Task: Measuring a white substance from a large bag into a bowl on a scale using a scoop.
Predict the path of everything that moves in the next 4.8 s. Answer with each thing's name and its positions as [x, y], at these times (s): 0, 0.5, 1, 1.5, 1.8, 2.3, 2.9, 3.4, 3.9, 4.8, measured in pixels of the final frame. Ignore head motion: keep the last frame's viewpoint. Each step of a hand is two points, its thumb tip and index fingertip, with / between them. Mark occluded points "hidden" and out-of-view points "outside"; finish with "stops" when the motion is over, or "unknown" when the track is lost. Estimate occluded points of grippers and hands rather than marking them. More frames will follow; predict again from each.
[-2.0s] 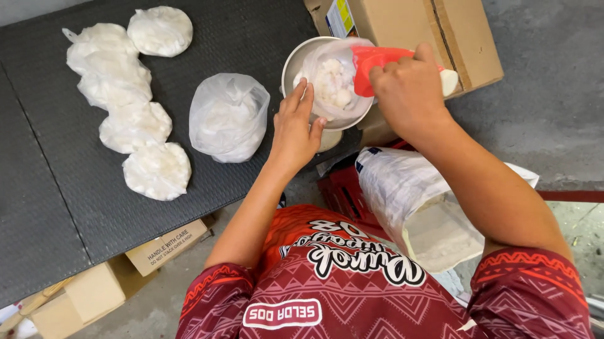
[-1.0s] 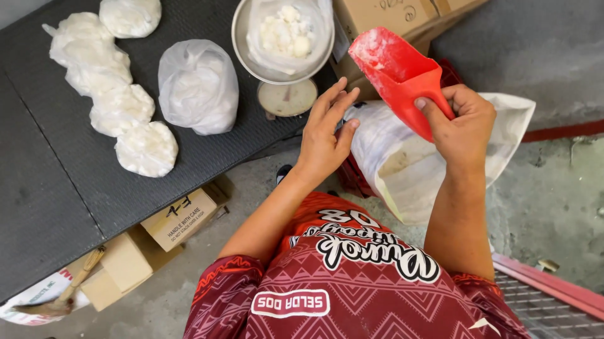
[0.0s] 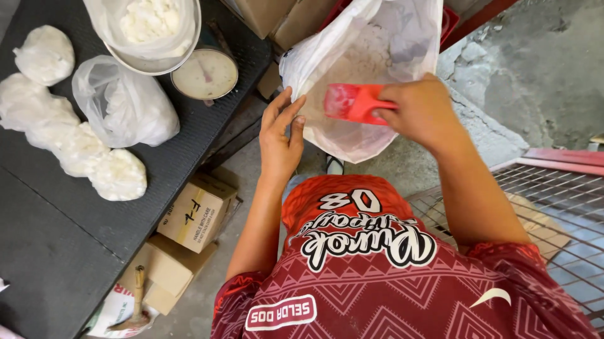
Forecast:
red plastic scoop: [359, 103] [334, 101] [345, 95] [344, 108] [328, 101] [328, 98] [329, 95] [346, 115] [303, 71] [182, 3]
left hand: [301, 117]/[303, 98] [300, 121]/[301, 99] [302, 122]/[303, 99] [299, 121]/[300, 100] [299, 120]/[301, 99] [301, 122]/[303, 100] [303, 123]/[305, 102] [289, 119]/[286, 94] [216, 94]/[198, 65] [154, 79]/[115, 49]
right hand: [374, 116]/[376, 97] [346, 108]/[349, 96] [353, 104]/[361, 99] [361, 115]/[358, 101] [342, 108]/[346, 98] [338, 105]/[341, 93] [332, 103]/[335, 92] [373, 124]/[382, 111] [335, 77]/[339, 65] [214, 6]/outside

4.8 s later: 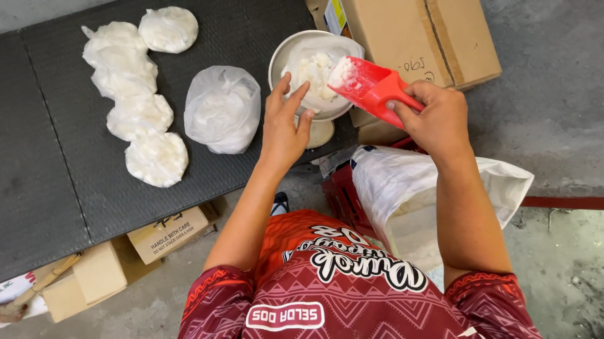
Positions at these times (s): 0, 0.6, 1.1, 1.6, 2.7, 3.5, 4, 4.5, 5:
red plastic scoop: [372, 89] [377, 73] [385, 89] [409, 122] [390, 172] [384, 167] [377, 170] [385, 168] [379, 164]
left hand: [310, 113]/[306, 83] [322, 123]/[314, 89] [323, 123]/[315, 90] [348, 141]/[347, 108] [355, 171]/[360, 150] [350, 167]/[355, 149] [350, 169]/[356, 151] stops
right hand: [393, 103]/[404, 94] [390, 90]/[396, 96] [402, 106]/[410, 102] [425, 140]/[432, 144] [403, 180]/[404, 179] [391, 174]/[399, 169] [385, 181]/[393, 174] [390, 179]/[396, 177] [385, 175]/[390, 174]

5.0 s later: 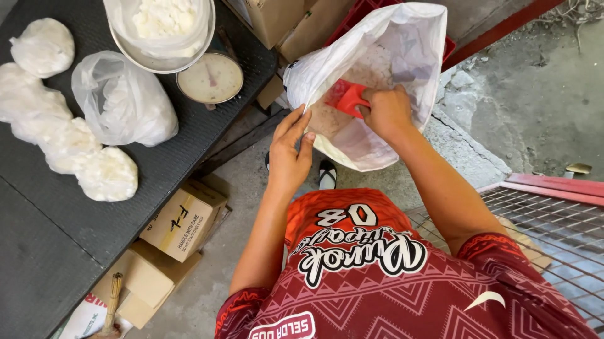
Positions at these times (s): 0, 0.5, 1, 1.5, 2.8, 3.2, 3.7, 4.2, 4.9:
red plastic scoop: [347, 98] [342, 105] [361, 120] [376, 112] [228, 8] [241, 11] [282, 17] [388, 63] [384, 57]
left hand: [310, 134]/[309, 110] [311, 132]/[310, 112] [296, 126]/[290, 98] [259, 119]/[245, 90] [221, 85]/[182, 51] [220, 79]/[181, 46] [226, 92]/[180, 58] [298, 105]/[287, 73] [314, 120]/[310, 97]
right hand: [359, 108]/[364, 103] [353, 114]/[360, 106] [385, 130]/[396, 121] [412, 127]/[421, 125] [251, 19]/[261, 4] [272, 8]/[277, 9] [318, 34]/[328, 35] [423, 82]/[436, 83] [391, 76]/[393, 78]

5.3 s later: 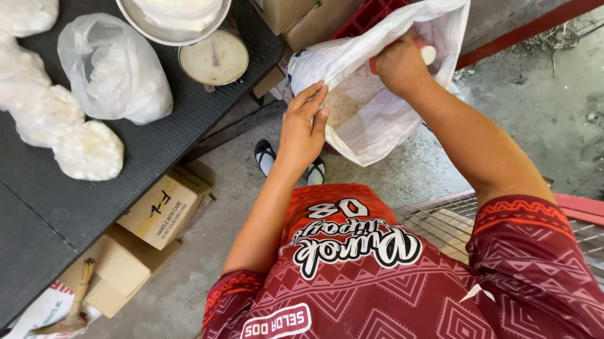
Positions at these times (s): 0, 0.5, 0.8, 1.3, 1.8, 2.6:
red plastic scoop: [376, 64] [373, 70] [380, 70] [358, 89] [364, 87] [384, 100]
right hand: [388, 61]/[391, 61] [383, 78]/[384, 78] [393, 73]/[394, 75] [372, 95]/[374, 84] [380, 97]/[383, 85] [415, 108]/[423, 106]

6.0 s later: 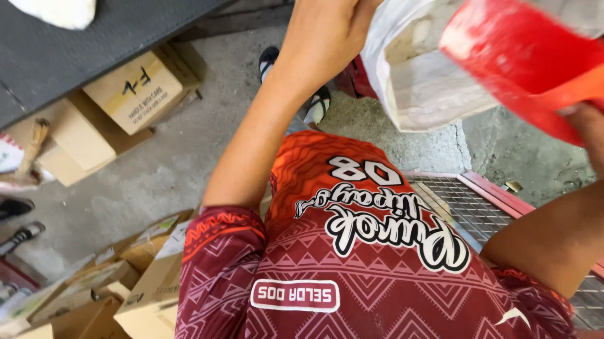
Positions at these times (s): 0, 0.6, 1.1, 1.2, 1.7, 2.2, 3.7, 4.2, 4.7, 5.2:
red plastic scoop: [528, 68] [464, 48] [429, 45] [431, 45] [419, 51] [405, 40] outside outside outside outside
left hand: [373, 2]/outside [383, 58]/[405, 29] [384, 67]/[399, 32] [384, 67]/[399, 34] [381, 64]/[397, 37] [382, 63]/[398, 37] outside outside outside outside
right hand: [567, 111]/[563, 100] [467, 62]/[482, 58] [438, 62]/[451, 54] [440, 60]/[452, 52] [425, 66]/[438, 56] [411, 53]/[424, 43] outside outside outside outside

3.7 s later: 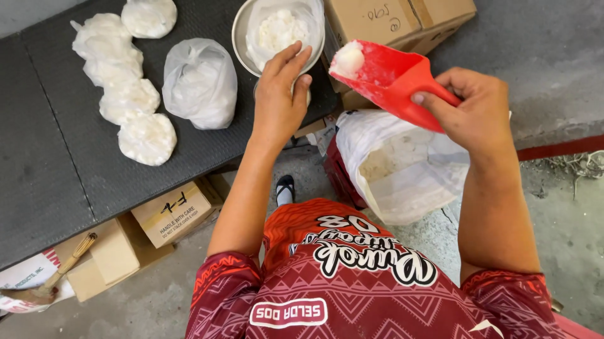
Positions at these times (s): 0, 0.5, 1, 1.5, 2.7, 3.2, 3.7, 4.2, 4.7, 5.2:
red plastic scoop: [394, 84] [350, 43] [307, 30] [313, 40] [395, 96] [435, 161] [382, 154] [397, 129] [380, 127] [377, 142]
left hand: [306, 79]/[308, 48] [280, 58]/[279, 32] [288, 64]/[284, 34] [292, 65]/[281, 28] [332, 98]/[331, 66] [361, 128]/[366, 104] [347, 146]/[363, 130] [347, 146]/[358, 127] stops
right hand: [420, 93]/[428, 91] [368, 48]/[378, 36] [321, 43]/[327, 42] [336, 42]/[340, 43] [409, 114]/[418, 114] [451, 180]/[461, 179] [390, 165]/[391, 164] [403, 137]/[404, 138] [388, 138]/[388, 137] [388, 151]/[390, 153]

